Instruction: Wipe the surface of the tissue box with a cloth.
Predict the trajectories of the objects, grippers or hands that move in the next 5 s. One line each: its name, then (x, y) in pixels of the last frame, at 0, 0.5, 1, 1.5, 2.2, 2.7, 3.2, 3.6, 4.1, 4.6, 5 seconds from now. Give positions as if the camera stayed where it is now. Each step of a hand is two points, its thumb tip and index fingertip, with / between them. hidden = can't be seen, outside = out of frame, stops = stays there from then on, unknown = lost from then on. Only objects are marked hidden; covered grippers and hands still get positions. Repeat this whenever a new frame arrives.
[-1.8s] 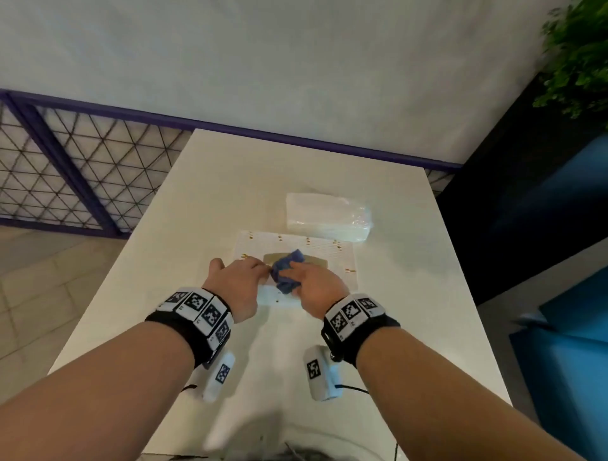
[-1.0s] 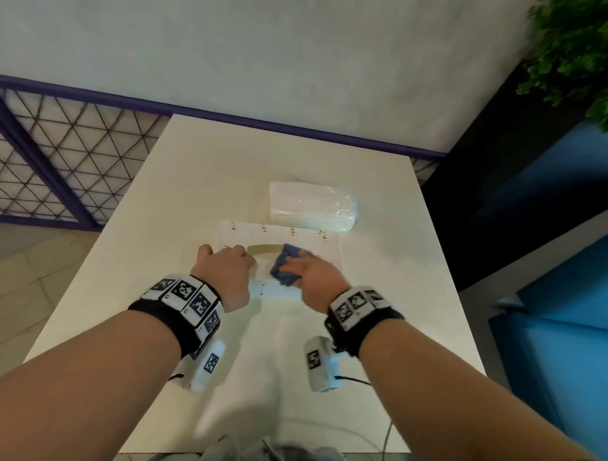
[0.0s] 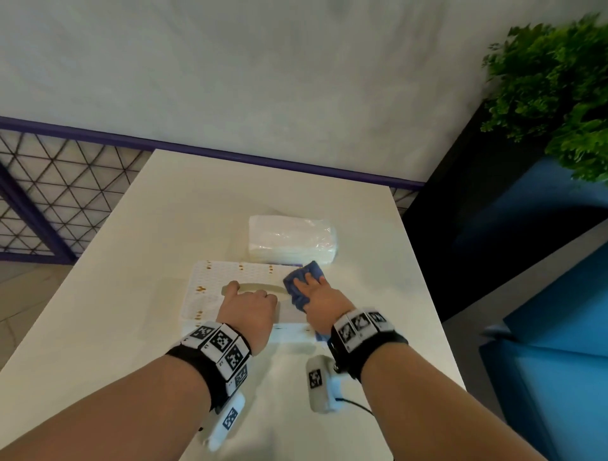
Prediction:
white tissue box cover with oval slot: (255, 295) (255, 295) (253, 295) (253, 295) (257, 298) (265, 313) (265, 322) stops
blue cloth: (303, 283) (301, 279) (304, 277) (296, 273) (296, 303) (344, 308) (340, 314) (279, 301) (275, 293) (279, 301) (280, 327)
left hand: (255, 317)/(268, 308) (253, 315)/(268, 305) (250, 318)/(272, 303) (251, 316)/(270, 300) (252, 323)/(272, 308) (301, 358)/(277, 338) (268, 372)/(257, 320) (261, 372)/(248, 321) (260, 371)/(250, 314) stops
right hand: (306, 306)/(293, 278) (305, 298)/(295, 267) (305, 318)/(285, 298) (302, 295)/(290, 262) (301, 317)/(294, 310) (343, 292)/(334, 286) (335, 296)/(325, 285) (278, 319)/(278, 282) (275, 314)/(272, 273) (276, 313)/(279, 282) (281, 340)/(273, 308)

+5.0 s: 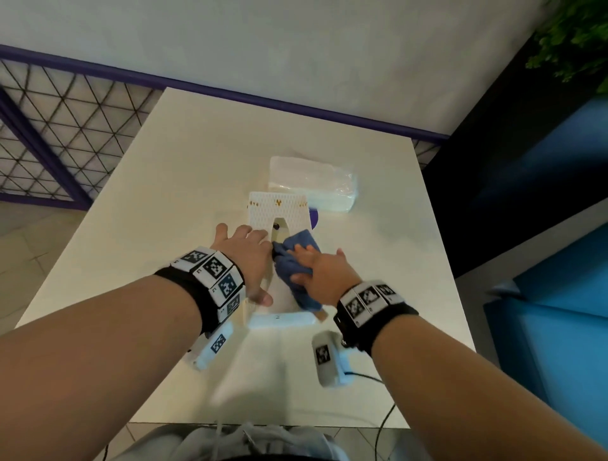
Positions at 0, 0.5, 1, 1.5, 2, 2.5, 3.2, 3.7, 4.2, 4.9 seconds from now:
white tissue box cover with oval slot: (280, 257) (282, 271) (284, 273) (282, 270) (282, 267) (276, 270) (276, 272) (279, 269) (278, 270) (286, 261)
blue cloth: (295, 264) (331, 258) (316, 250) (314, 241) (319, 224) (284, 229) (278, 228) (314, 231) (284, 240) (251, 267)
left hand: (274, 302)/(266, 248) (252, 305)/(275, 247) (265, 309)/(268, 243) (266, 305)/(271, 242) (268, 303)/(263, 239) (268, 302)/(257, 254) (264, 300)/(257, 245) (265, 318)/(233, 258) (264, 318)/(232, 263) (264, 319)/(231, 275)
right hand: (296, 276)/(289, 247) (334, 251)/(335, 252) (306, 268)/(316, 242) (302, 256)/(320, 232) (327, 219)/(329, 218) (285, 255)/(282, 220) (284, 249)/(277, 233) (322, 238)/(316, 219) (296, 255)/(275, 237) (260, 289)/(235, 278)

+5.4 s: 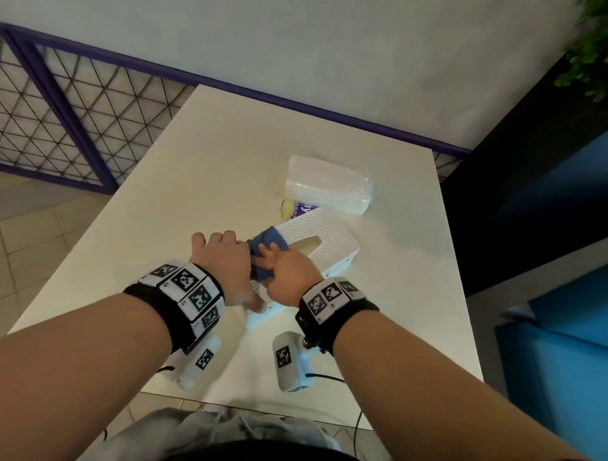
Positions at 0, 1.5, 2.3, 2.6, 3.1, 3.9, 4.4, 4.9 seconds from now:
white tissue box cover with oval slot: (296, 257) (319, 215) (322, 158) (317, 185) (316, 204) (312, 173) (304, 187) (306, 185)
blue cloth: (267, 251) (373, 177) (325, 189) (363, 165) (378, 203) (385, 173) (340, 165) (309, 167)
left hand: (271, 308)/(242, 262) (315, 201)/(330, 180) (301, 179)/(311, 156) (307, 188)/(320, 162) (319, 236)/(320, 192) (264, 194)/(273, 149) (299, 213)/(295, 166) (289, 202)/(288, 163)
right hand: (268, 279)/(247, 255) (358, 180)/(379, 146) (305, 202)/(321, 164) (347, 163)/(370, 137) (366, 171)/(383, 187) (406, 139)/(402, 129) (321, 169)/(340, 138) (273, 188)/(288, 140)

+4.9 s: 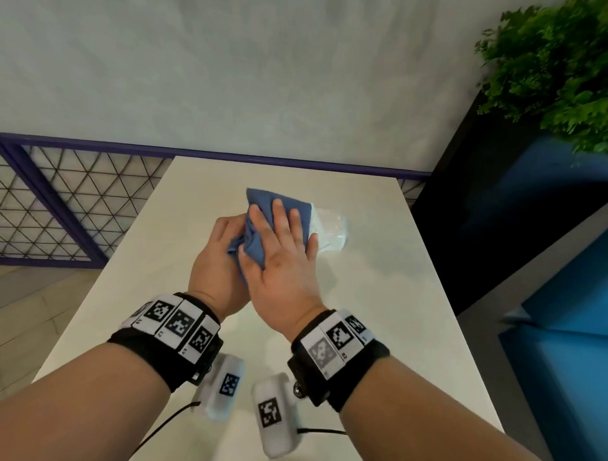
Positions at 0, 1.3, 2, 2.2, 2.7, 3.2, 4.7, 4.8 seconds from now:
white tissue box cover with oval slot: (275, 238) (267, 235) (294, 250) (275, 259) (271, 261) (296, 257) (275, 248) (264, 250)
blue cloth: (273, 223) (323, 242) (260, 246) (336, 244) (328, 240) (261, 255) (304, 234) (283, 233)
left hand: (263, 255)/(257, 221) (219, 265)/(224, 223) (262, 283)/(241, 247) (242, 295)/(226, 253) (240, 297)/(223, 254) (257, 297)/(241, 253) (279, 286)/(270, 217) (279, 284)/(266, 234)
right hand: (243, 248)/(251, 204) (337, 208)/(326, 217) (242, 254)/(247, 222) (328, 231)/(334, 224) (311, 234)/(315, 220) (249, 251)/(246, 223) (291, 267)/(283, 195) (269, 273)/(265, 201)

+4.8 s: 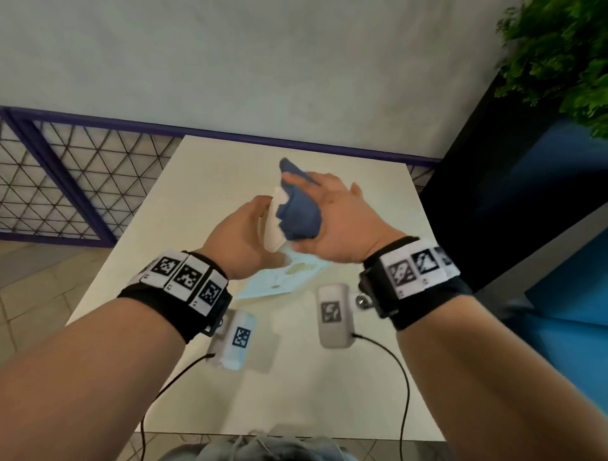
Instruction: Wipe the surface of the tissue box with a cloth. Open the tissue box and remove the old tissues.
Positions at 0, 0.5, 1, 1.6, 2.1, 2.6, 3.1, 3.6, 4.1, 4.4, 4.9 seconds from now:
white tissue box cover with oval slot: (278, 223) (276, 226) (264, 226) (279, 209) (226, 276) (248, 276) (242, 272) (239, 253) (257, 242) (309, 207) (389, 212)
blue cloth: (298, 206) (315, 201) (286, 222) (356, 219) (358, 332) (364, 310) (354, 300) stops
white tissue box base tray: (283, 276) (276, 272) (282, 256) (290, 236) hidden hidden hidden hidden (214, 269) (236, 284) (234, 293)
left hand: (292, 258)/(280, 209) (283, 261)/(265, 213) (266, 260)/(254, 215) (264, 253)/(232, 202) (256, 313)/(269, 269) (267, 318)/(291, 284) (242, 317)/(239, 327) (233, 287)/(231, 257) (219, 292)/(215, 256) (210, 310)/(213, 278) (244, 332)/(245, 334)
right hand: (284, 245)/(281, 175) (289, 208)/(294, 181) (280, 211)/(270, 178) (357, 197)/(356, 187) (366, 311)/(372, 287) (354, 324)/(364, 290) (253, 314)/(240, 236) (243, 271)/(263, 209) (258, 264)/(280, 205) (302, 229)/(335, 186) (364, 222)/(410, 200)

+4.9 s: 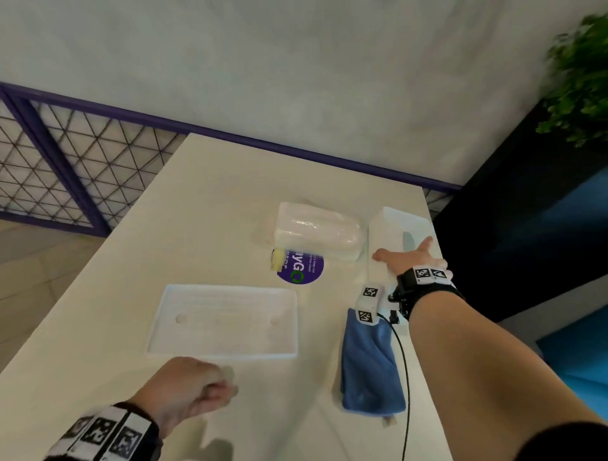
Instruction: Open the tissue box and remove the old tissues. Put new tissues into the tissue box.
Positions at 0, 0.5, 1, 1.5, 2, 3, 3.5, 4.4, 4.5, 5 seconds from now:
white tissue box cover with oval slot: (403, 247) (377, 258) stops
white tissue box base tray: (226, 321) (226, 321) (226, 321) (226, 321) (235, 324) (179, 359) stops
plastic pack of white tissues: (319, 231) (319, 231) (310, 225) (148, 266) (107, 335) (118, 363) (110, 369) (103, 370) (104, 369) (119, 368)
stack of white tissues: hidden hidden hidden hidden hidden hidden hidden (173, 319) (177, 310) (230, 247)
left hand: (225, 377)/(226, 380) (93, 394)/(105, 385) (99, 382)/(97, 376) (184, 298)/(98, 225) (126, 373)/(125, 278) (175, 387)/(159, 310) (174, 389)/(155, 310) (141, 402)/(113, 308) (142, 401)/(114, 308) (183, 302)/(121, 246)
right hand: (374, 258)/(428, 238) (352, 241)/(399, 229) (318, 238)/(301, 234) (200, 254)/(191, 246) (232, 348)/(240, 308) (182, 340)/(205, 359) (185, 328)/(193, 318) (156, 318)/(176, 313) (167, 306)/(186, 296) (258, 233)/(274, 221)

